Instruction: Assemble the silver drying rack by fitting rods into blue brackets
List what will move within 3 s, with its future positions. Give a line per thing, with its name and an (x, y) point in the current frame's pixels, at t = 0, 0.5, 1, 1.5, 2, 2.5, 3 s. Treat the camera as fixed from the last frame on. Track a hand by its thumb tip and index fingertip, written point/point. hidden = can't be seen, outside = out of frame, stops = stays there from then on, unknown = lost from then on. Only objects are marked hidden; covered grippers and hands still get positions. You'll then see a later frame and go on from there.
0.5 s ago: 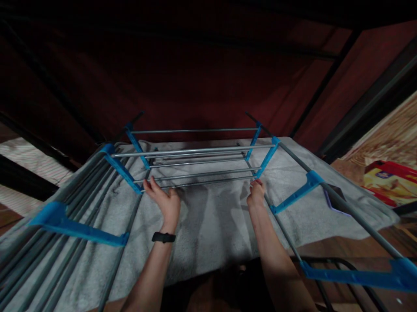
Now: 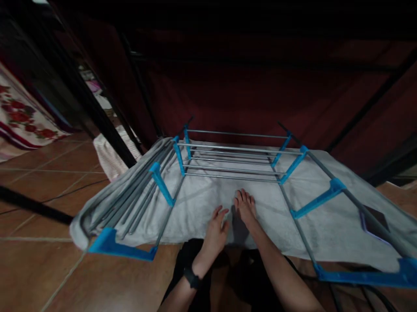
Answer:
silver metal rod: hidden hidden hidden hidden hidden (137, 185) (141, 192)
left hand: (225, 224)/(230, 212) (158, 295)/(169, 294) (109, 233)/(118, 225) (115, 218)/(120, 210) (120, 222)/(124, 217) (120, 219)/(124, 221) (115, 240)/(121, 242)

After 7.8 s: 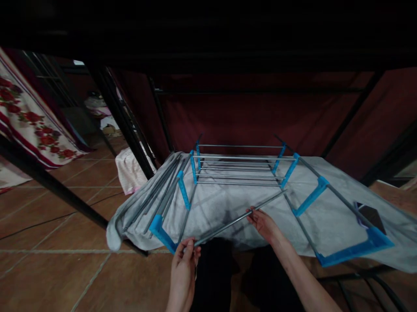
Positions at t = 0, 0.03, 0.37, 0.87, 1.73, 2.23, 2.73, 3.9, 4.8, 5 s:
silver metal rod: (240, 218) (239, 217) (241, 205) (239, 200) (241, 205) (246, 203) (246, 202) (249, 204) (252, 202) (253, 203)
right hand: (253, 211)/(253, 209) (253, 210)/(253, 208) (254, 202)/(254, 200) (245, 201)/(245, 199) (242, 206)/(244, 206) (244, 203)/(246, 204) stops

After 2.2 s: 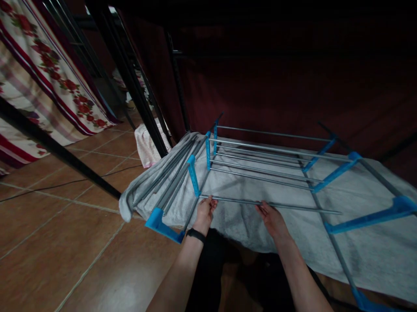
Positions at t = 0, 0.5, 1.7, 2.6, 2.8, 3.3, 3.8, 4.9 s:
silver metal rod: (266, 204) (267, 202) (270, 206) (274, 206) (276, 207) (262, 203) (258, 205) (260, 208)
left hand: (213, 196)/(212, 199) (212, 193)/(211, 197) (203, 201)/(202, 200) (201, 204)/(199, 191) (200, 203)/(199, 190) (200, 200)/(197, 191) (202, 196)/(199, 192) (199, 201)/(198, 190)
right hand: (263, 203)/(264, 204) (261, 200)/(263, 202) (262, 204)/(262, 207) (262, 203)/(262, 207) (262, 202)/(263, 206) (262, 199)/(263, 204) (259, 201)/(262, 206) (249, 206)/(246, 210)

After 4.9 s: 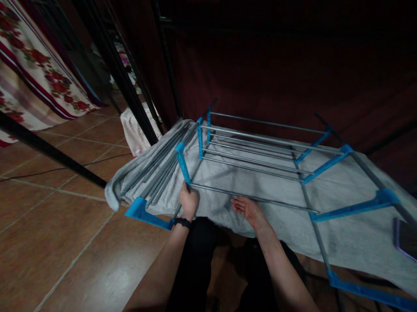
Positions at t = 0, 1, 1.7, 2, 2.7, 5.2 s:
silver drying rack with blue brackets: (250, 164) (250, 165) (250, 165) (250, 164) (249, 165) (262, 162)
silver metal rod: (251, 198) (262, 194) (266, 204) (264, 208) (260, 204) (250, 198)
left hand: (190, 191)/(189, 180) (189, 189)/(187, 182) (189, 189)/(188, 182) (188, 189)/(188, 182) (188, 189)/(187, 182) (320, 220)/(314, 213)
right hand: (240, 196)/(237, 199) (247, 196)/(244, 191) (245, 202)/(242, 196) (243, 205)/(241, 199) (242, 201)/(239, 200) (232, 211)/(227, 203)

